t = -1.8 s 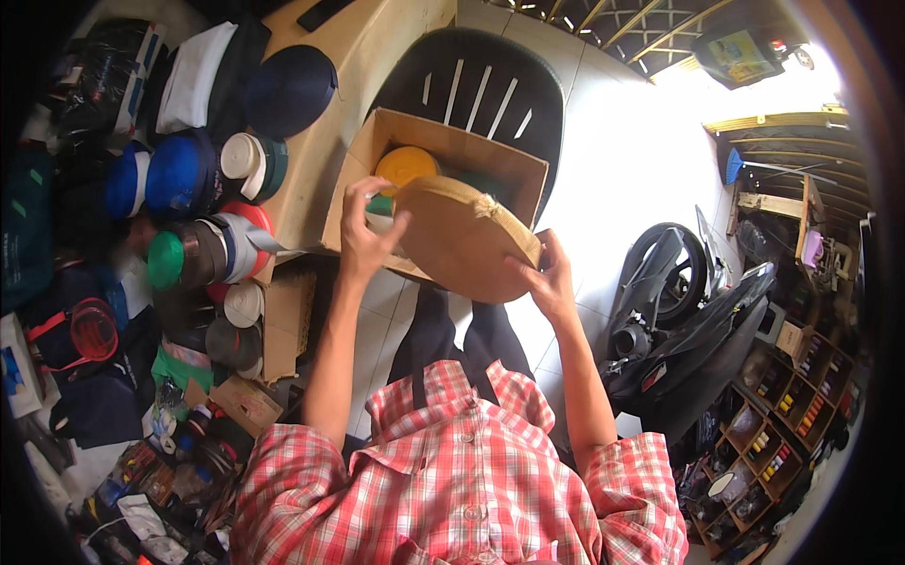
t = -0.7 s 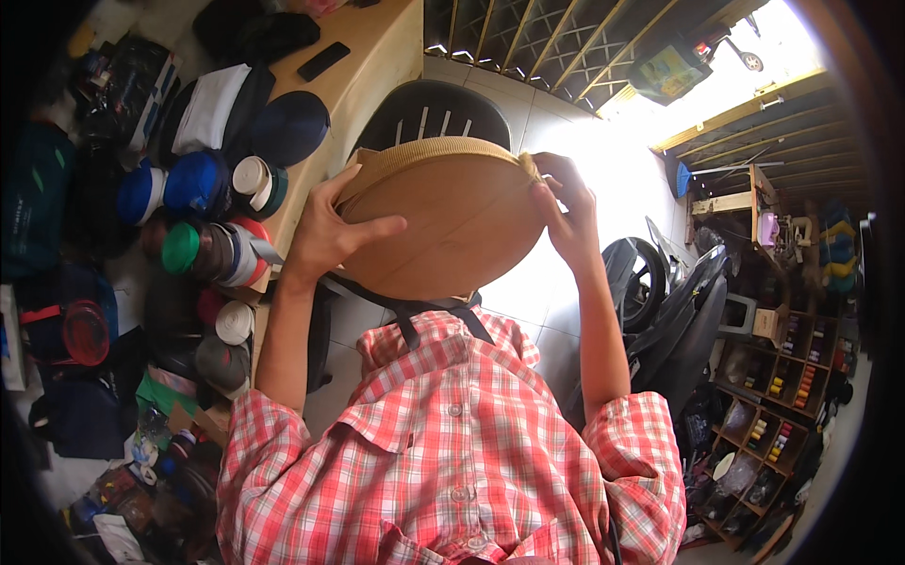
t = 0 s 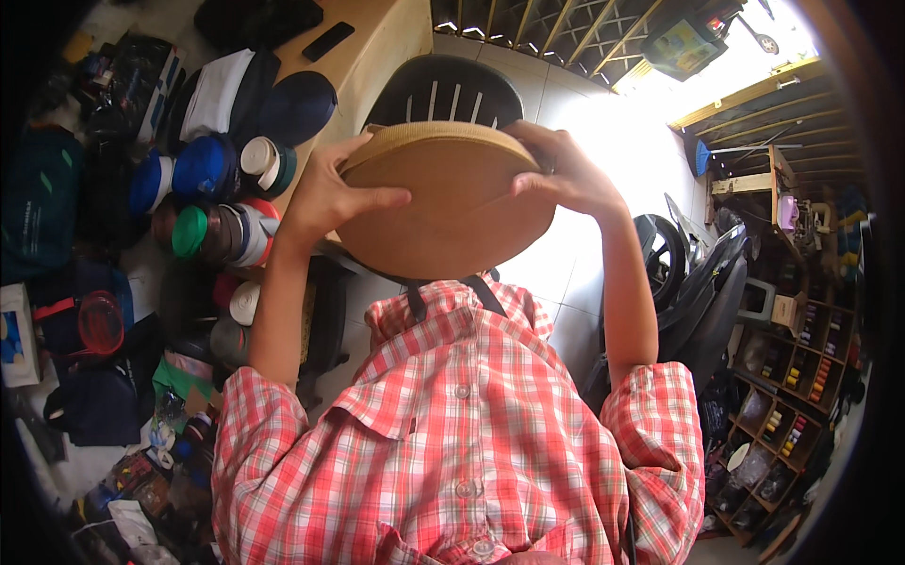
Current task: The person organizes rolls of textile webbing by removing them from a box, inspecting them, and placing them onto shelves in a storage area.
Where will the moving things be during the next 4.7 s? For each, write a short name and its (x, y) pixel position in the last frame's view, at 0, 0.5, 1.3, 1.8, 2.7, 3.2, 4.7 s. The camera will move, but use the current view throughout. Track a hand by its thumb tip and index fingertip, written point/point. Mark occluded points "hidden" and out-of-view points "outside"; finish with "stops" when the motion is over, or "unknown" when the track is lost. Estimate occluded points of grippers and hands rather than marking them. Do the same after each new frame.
large tan webbing roll: (444, 202) (436, 197) (467, 206) (473, 218) (369, 459) outside outside
left hand: (403, 198)/(402, 148) (389, 196)/(390, 148) (431, 188)/(426, 146) (394, 234)/(390, 210) (355, 500)/(330, 484) outside outside
right hand: (507, 185)/(505, 141) (538, 165)/(527, 149) (493, 147)/(495, 131) (538, 149)/(530, 137) (372, 408)/(356, 388) outside outside

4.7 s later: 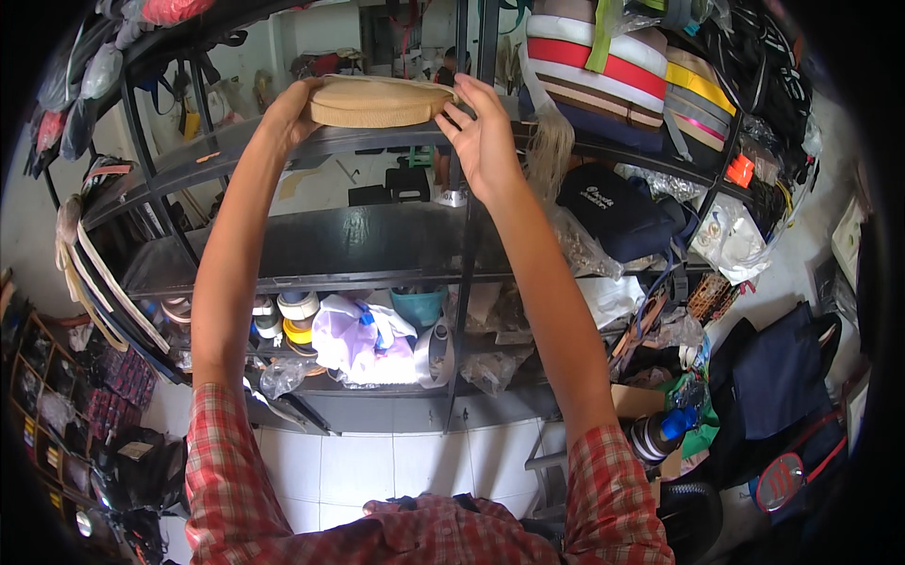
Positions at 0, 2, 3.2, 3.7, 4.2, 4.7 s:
left hand: (320, 77)/(332, 81) (444, 165)/(438, 152) outside outside outside outside
right hand: (466, 83)/(455, 77) (488, 242)/(499, 233) outside unknown

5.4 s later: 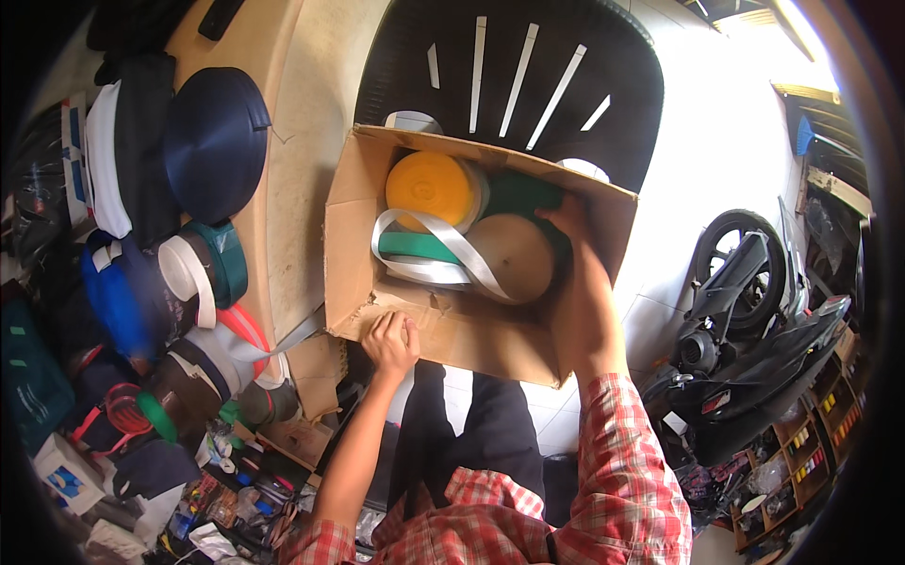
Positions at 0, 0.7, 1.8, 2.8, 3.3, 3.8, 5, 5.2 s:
large green webbing roll: (520, 198) (543, 308) outside outside outside outside outside outside
left hand: (408, 319)/(407, 323) (419, 331)/(421, 322) outside outside outside outside outside outside
right hand: (535, 211)/(552, 187) (563, 303)/(583, 286) outside unknown

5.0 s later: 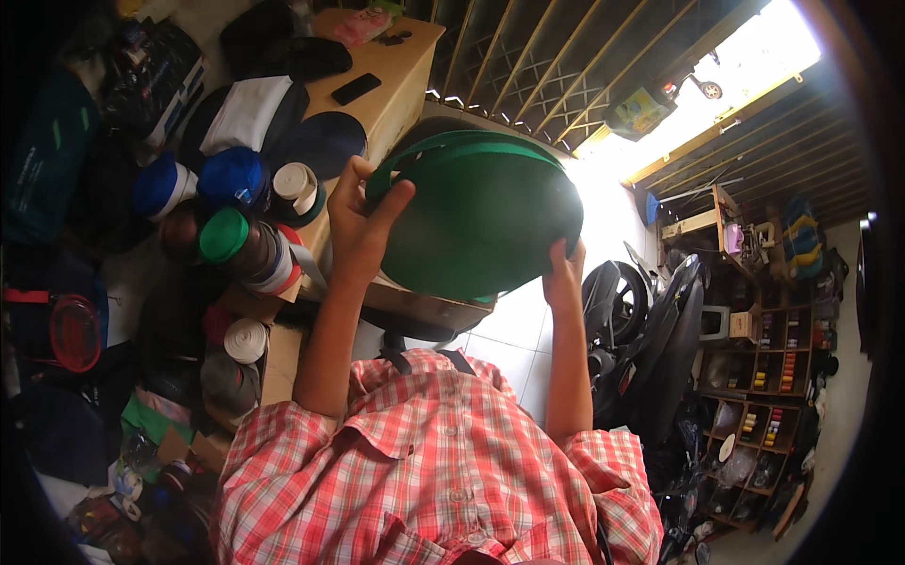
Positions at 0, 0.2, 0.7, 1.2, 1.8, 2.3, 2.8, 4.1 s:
large green webbing roll: (478, 216) (482, 203) (515, 167) (486, 170) (441, 221) (422, 262) (413, 222) (658, 193)
left hand: (412, 191)/(383, 177) (384, 181)/(388, 181) (385, 186)/(404, 150) (414, 151)/(409, 107) (426, 195)/(425, 143) (410, 262)/(446, 224) (384, 193)/(384, 157) (665, 140)/(644, 137)
right hand: (558, 237)/(543, 221) (578, 220)/(555, 199) (603, 194)/(586, 170) (580, 194)/(558, 170) (533, 253)/(506, 249) (448, 263)/(462, 226) (483, 211)/(469, 206) (693, 206)/(685, 184)

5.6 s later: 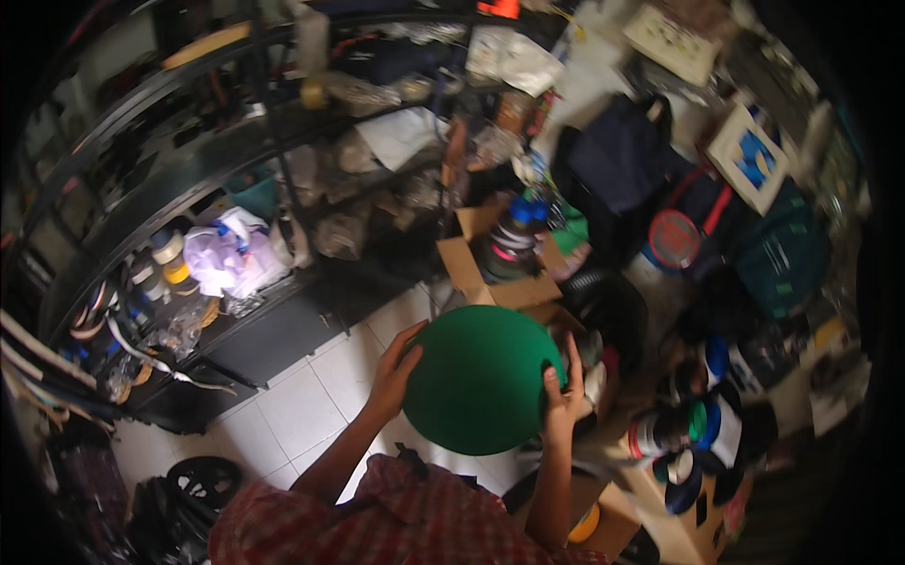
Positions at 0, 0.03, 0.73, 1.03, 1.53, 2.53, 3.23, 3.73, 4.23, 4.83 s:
large green webbing roll: (482, 380) (468, 374) (302, 227) (185, 145) (188, 33) (215, 44) (213, 42) (211, 42) (208, 43) (176, 47)
left hand: (426, 351)/(427, 322) (410, 348)/(408, 319) (238, 252)/(211, 245) (120, 164)/(111, 159) (141, 33)/(148, 34) (169, 35)/(162, 48) (180, 37)/(174, 38) (187, 65)/(180, 35) (187, 55)/(181, 41) (150, 68)/(141, 55)
right hand: (550, 368)/(561, 344) (538, 356)/(547, 332) (373, 176)/(364, 156) (276, 75)/(261, 68) outside/(220, 15) (269, 16)/outside (266, 19)/(264, 7) (263, 20)/(260, 9) (258, 16)/(255, 10) (246, 51)/(248, 36)

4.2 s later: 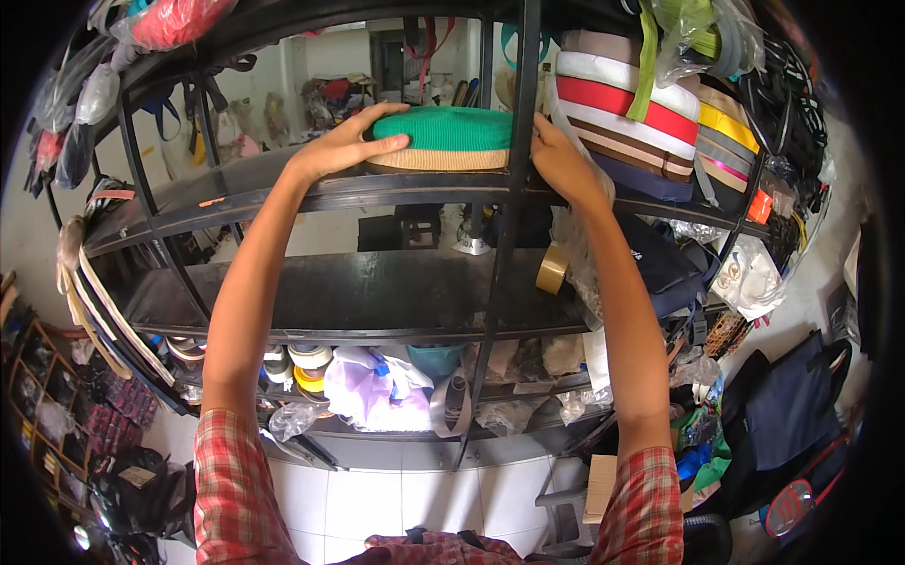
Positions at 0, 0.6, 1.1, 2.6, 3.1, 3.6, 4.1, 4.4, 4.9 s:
large green webbing roll: (443, 129) (396, 109) hidden hidden hidden hidden hidden hidden hidden
left hand: (412, 147)/(406, 111) (354, 124)/(346, 95) (433, 239)/(382, 160) unknown
right hand: (526, 130)/(520, 113) (499, 179)/(508, 157) (578, 267)/(582, 249) unknown

